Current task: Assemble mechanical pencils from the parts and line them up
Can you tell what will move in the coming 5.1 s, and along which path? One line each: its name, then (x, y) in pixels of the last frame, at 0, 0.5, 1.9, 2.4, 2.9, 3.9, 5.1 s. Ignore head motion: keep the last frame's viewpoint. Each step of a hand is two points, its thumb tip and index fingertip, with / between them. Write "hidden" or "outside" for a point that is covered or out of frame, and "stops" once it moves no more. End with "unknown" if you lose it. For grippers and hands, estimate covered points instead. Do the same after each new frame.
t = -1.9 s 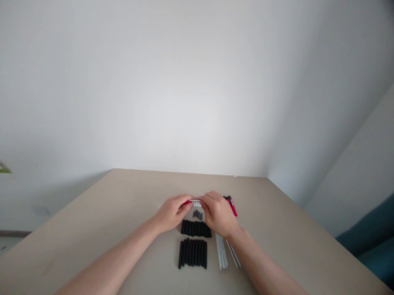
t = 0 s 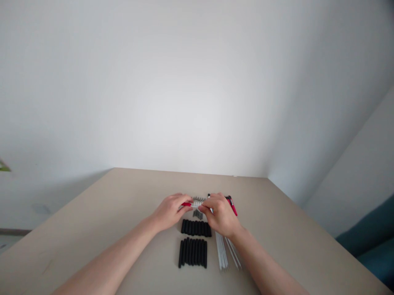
red pencil barrel: (186, 204) (186, 204) (183, 204) (183, 204) (183, 204) (178, 200) (184, 203)
thin white inner tube: (195, 204) (195, 204) (195, 203) (195, 204) (194, 203) (185, 199) (189, 204)
small metal spring: hidden hidden (203, 214) (205, 203) (201, 203) hidden hidden
left hand: (191, 206)/(194, 205) (191, 206)/(193, 207) (188, 203)/(190, 208) (188, 203)/(190, 208) (188, 203)/(189, 208) (185, 198)/(187, 196) (190, 202)/(190, 202)
right hand: (201, 206)/(204, 216) (200, 204)/(202, 215) (207, 214)/(205, 216) (209, 203)/(206, 206) (206, 204)/(203, 206) (212, 193)/(208, 194) (209, 195)/(205, 197)

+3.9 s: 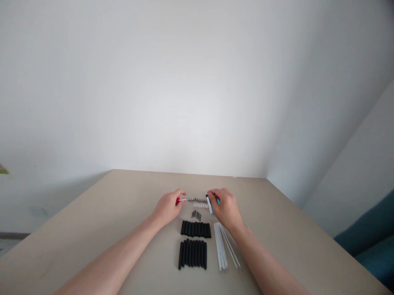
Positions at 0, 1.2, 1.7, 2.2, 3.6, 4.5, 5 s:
red pencil barrel: (177, 201) (183, 204) (184, 205) hidden hidden hidden hidden
thin white inner tube: (184, 200) (189, 205) (192, 207) (192, 196) (192, 201) stops
metal cone tip: hidden hidden hidden (201, 196) (196, 200) (206, 215) (206, 215)
left hand: (184, 199)/(186, 197) (189, 203)/(190, 203) (195, 204)/(195, 208) (190, 198)/(193, 199) (192, 203)/(193, 205) (187, 200)/(188, 206) (187, 200)/(188, 205)
right hand: (211, 193)/(207, 195) (208, 195)/(204, 198) (196, 208)/(192, 201) (206, 196)/(202, 195) (199, 201)/(197, 202) (207, 213)/(205, 215) (198, 220)/(194, 217)

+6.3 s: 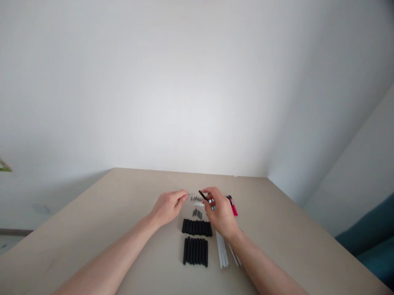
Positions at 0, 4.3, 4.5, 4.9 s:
long black tube: (204, 196) (189, 198) stops

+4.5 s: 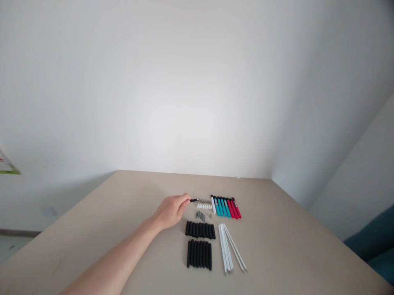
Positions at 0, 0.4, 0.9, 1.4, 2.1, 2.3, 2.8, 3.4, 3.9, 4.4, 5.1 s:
red pencil barrel: (187, 200) (187, 200) (187, 200) (187, 200) (190, 208) stops
long black tube: (193, 200) (193, 199) (193, 200) (194, 200) (201, 209) stops
left hand: (189, 201)/(191, 205) (189, 201)/(191, 205) (189, 200)/(190, 206) (189, 201)/(190, 207) (195, 209)/(195, 216) (194, 209)/(198, 209) (194, 209)/(195, 211) (195, 208)/(196, 210) (196, 208)/(193, 209) (195, 207)/(193, 211) (195, 207)/(194, 213)

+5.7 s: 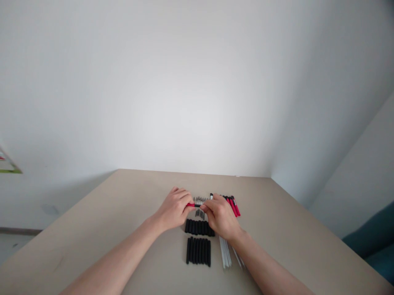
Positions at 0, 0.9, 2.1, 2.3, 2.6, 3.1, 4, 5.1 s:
short black grip sleeve: hidden (213, 230) (209, 204) (208, 204) (207, 203) (213, 204) (208, 205) (199, 207)
right hand: (204, 204)/(206, 216) (213, 212)/(210, 209) (209, 211)/(210, 200) (208, 211)/(209, 195) (207, 211)/(206, 199) (208, 204)/(217, 202) (203, 206)/(210, 205) (204, 207)/(198, 209)

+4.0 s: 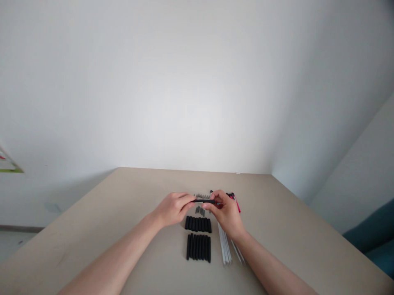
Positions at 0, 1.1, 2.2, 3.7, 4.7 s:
short black grip sleeve: (209, 202) (199, 203) stops
left hand: (193, 203)/(197, 202) (196, 206)/(197, 200) (195, 205)/(194, 206) (192, 201)/(189, 204) (194, 202)/(190, 205)
right hand: (203, 202)/(211, 201) (205, 203)/(199, 206) (205, 205)/(202, 208) (211, 200)/(209, 202) (206, 203)/(203, 204)

